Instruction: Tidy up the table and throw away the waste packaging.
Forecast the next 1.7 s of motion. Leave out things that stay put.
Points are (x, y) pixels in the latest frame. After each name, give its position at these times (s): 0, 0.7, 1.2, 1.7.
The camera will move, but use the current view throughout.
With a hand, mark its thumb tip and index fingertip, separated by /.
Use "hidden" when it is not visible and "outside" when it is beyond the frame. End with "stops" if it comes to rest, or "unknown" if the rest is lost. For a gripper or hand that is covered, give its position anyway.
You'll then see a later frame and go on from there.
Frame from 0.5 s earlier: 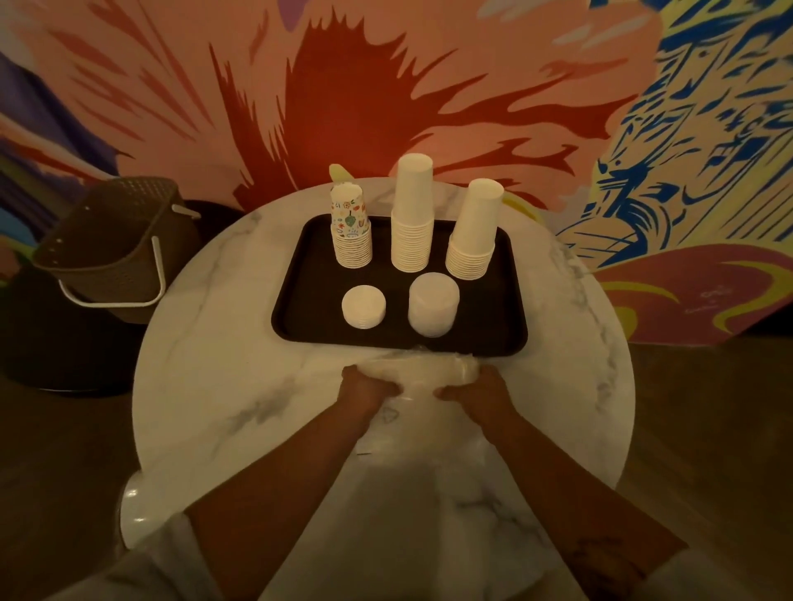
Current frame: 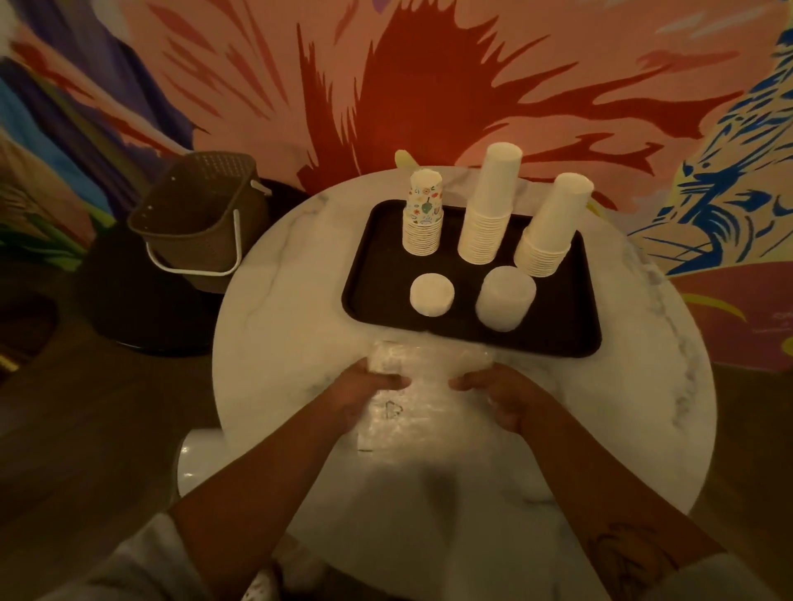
clear plastic packaging bundle: (424, 397) (107, 430) (165, 478) (204, 500)
white trash bin swing lid: (206, 459) (206, 459) (206, 459) (223, 453)
left hand: (411, 388)/(408, 369) (79, 426)/(89, 402) (153, 486)/(154, 476) (195, 486)/(206, 484)
right hand: (447, 388)/(450, 374) (129, 419)/(130, 397) (186, 484)/(176, 480) (210, 490)/(216, 485)

